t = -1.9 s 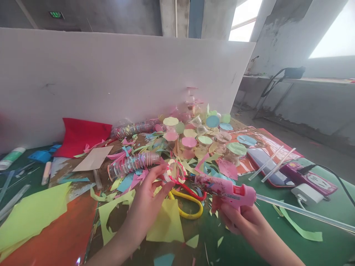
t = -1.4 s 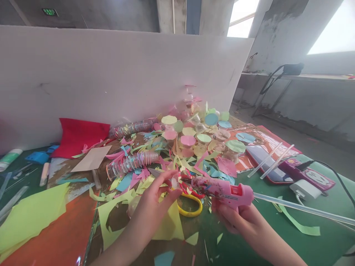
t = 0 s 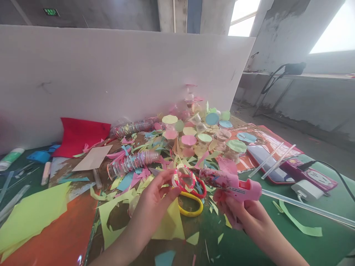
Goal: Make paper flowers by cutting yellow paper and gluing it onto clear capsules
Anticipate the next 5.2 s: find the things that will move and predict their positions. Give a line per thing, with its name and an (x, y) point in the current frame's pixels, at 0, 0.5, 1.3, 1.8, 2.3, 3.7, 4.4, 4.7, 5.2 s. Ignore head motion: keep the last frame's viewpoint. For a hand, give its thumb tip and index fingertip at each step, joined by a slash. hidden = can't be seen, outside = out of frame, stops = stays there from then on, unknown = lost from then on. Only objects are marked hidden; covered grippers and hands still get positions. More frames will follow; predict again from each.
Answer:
pink hot glue gun: (234, 188) (235, 180) (232, 203) stops
clear capsule with pink rim: (183, 180) (174, 169) (162, 164) (128, 177) (145, 190) (166, 194) stops
yellow paper square: (170, 222) (170, 222) (170, 222) (170, 222) (163, 213) (172, 191) (168, 194) (165, 197) (162, 195)
left hand: (179, 182)/(176, 172) (172, 176)/(166, 166) (159, 171)/(155, 161) (119, 194)/(113, 179) (136, 203)/(134, 189) (170, 201)/(163, 189) (173, 201)/(164, 192) stops
right hand: (226, 193)/(223, 212) (223, 185)/(220, 188) (242, 216)/(238, 192) (179, 207)/(182, 203) (182, 188)/(187, 192) (184, 179)/(188, 194) (181, 184)/(168, 181) (180, 190)/(165, 179) (182, 202)/(170, 180)

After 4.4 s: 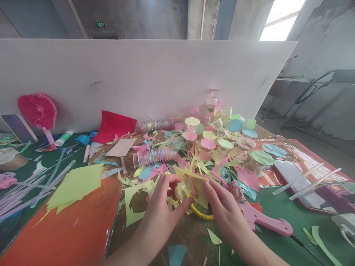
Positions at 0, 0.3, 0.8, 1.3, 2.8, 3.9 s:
clear capsule with pink rim: (185, 190) (185, 189) (184, 189) (184, 188) (166, 245) (184, 201)
yellow paper square: (194, 186) (193, 187) (189, 185) (190, 185) (168, 254) (185, 192)
left hand: (191, 196)/(182, 186) (190, 195)/(181, 185) (189, 194)/(181, 184) (189, 194)/(182, 183) (166, 252)/(169, 236) (179, 216)/(187, 210)
right hand: (202, 181)/(187, 177) (202, 186)/(185, 175) (204, 197)/(190, 177) (213, 184)/(198, 167) (194, 199)/(186, 199) (185, 213)/(178, 203)

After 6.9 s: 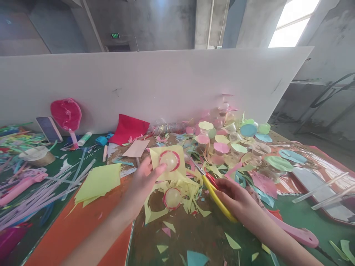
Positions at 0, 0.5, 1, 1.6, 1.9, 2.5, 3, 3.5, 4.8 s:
clear capsule with pink rim: (169, 161) (174, 162) (179, 166) (181, 171) (182, 172) (181, 174) (182, 177) (181, 174) (179, 170)
yellow paper square: (168, 163) (173, 163) (178, 167) (180, 173) (181, 175) (180, 175) (178, 175) (178, 171) (175, 163)
scissors with yellow and red handles: (214, 190) (222, 188) (220, 196) stops
left hand: (167, 162)/(166, 153) (172, 165)/(171, 154) (177, 170)/(176, 158) (176, 173)/(177, 165) (178, 175)/(180, 166) (173, 175)/(176, 162) (176, 178)/(174, 159) (175, 176)/(171, 158) (174, 170)/(165, 154)
right hand: (212, 188)/(211, 189) (214, 200)/(207, 194) (211, 210)/(208, 205) (213, 211)/(215, 213) (212, 203)/(215, 217) (208, 202)/(218, 217) (212, 210)/(216, 217) (208, 204)/(223, 217) (208, 209)/(216, 215)

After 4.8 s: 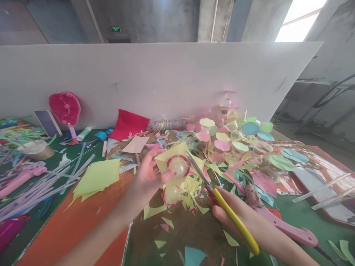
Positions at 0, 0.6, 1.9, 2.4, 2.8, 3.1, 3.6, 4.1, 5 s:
clear capsule with pink rim: (178, 167) (181, 173) (182, 175) (178, 173) (179, 174) (179, 175) (180, 175) (178, 175) (176, 168)
yellow paper square: (174, 160) (178, 165) (178, 166) (176, 165) (176, 164) (175, 164) (176, 164) (175, 164) (176, 157)
left hand: (173, 167)/(164, 150) (177, 173)/(168, 154) (179, 175)/(172, 154) (177, 174)/(170, 152) unknown
right hand: (207, 207)/(215, 212) (208, 210)/(210, 210) (207, 210)/(218, 211) (205, 208)/(225, 214) (207, 210)/(216, 211) (207, 211)/(212, 212) (206, 207)/(218, 216) (204, 208)/(225, 215) (207, 212)/(213, 213)

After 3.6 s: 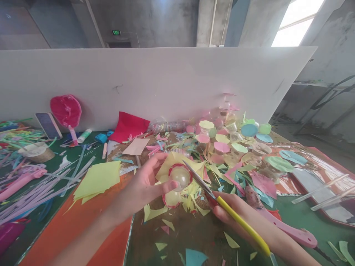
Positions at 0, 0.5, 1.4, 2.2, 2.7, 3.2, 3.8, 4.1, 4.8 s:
clear capsule with pink rim: (180, 177) (179, 177) (176, 170) (184, 177) (180, 175) (183, 179) (182, 173) (187, 169) (183, 175)
yellow paper square: (177, 166) (175, 166) (177, 159) (181, 164) (178, 162) (186, 167) (185, 161) (190, 156) (188, 163)
scissors with yellow and red handles: (221, 201) (220, 200) (220, 200) (222, 200) (222, 199) (223, 201) (221, 198) (222, 194) (222, 200)
left hand: (179, 179)/(175, 157) (178, 177)/(171, 156) (173, 167)/(162, 149) (179, 179)/(168, 159) (179, 173)/(174, 160) (184, 181)/(180, 166) (179, 174)/(170, 160) stops
right hand: (207, 208)/(219, 218) (205, 210)/(225, 216) (208, 213)/(214, 215) (207, 206)/(219, 216) (208, 206)/(223, 216) (210, 207)/(216, 214) (208, 206)/(224, 215) (213, 201)/(219, 213) (212, 209)/(212, 215)

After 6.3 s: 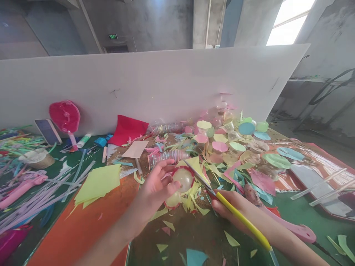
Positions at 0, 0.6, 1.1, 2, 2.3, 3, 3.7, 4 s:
clear capsule with pink rim: (182, 180) (181, 178) (182, 179) (179, 175) (182, 182) (183, 184) (169, 172) (162, 176)
yellow paper square: (191, 167) (191, 166) (192, 169) (179, 174) (183, 180) (183, 182) (169, 172) (162, 175)
scissors with yellow and red handles: (221, 197) (221, 197) (222, 198) (223, 191) (222, 196) (222, 199) (224, 190) (221, 198)
left hand: (180, 179)/(175, 163) (182, 178)/(174, 166) (181, 183)/(176, 166) (179, 179)/(173, 163) (183, 184)/(175, 166) (184, 188)/(177, 171) (170, 174)/(167, 163) (165, 176)/(162, 165)
right hand: (207, 199)/(224, 214) (207, 207)/(224, 213) (209, 207)/(223, 213) (213, 198)/(223, 209) (212, 204)/(217, 207) (208, 209)/(226, 215) (213, 196)/(222, 209) (209, 201)/(218, 201)

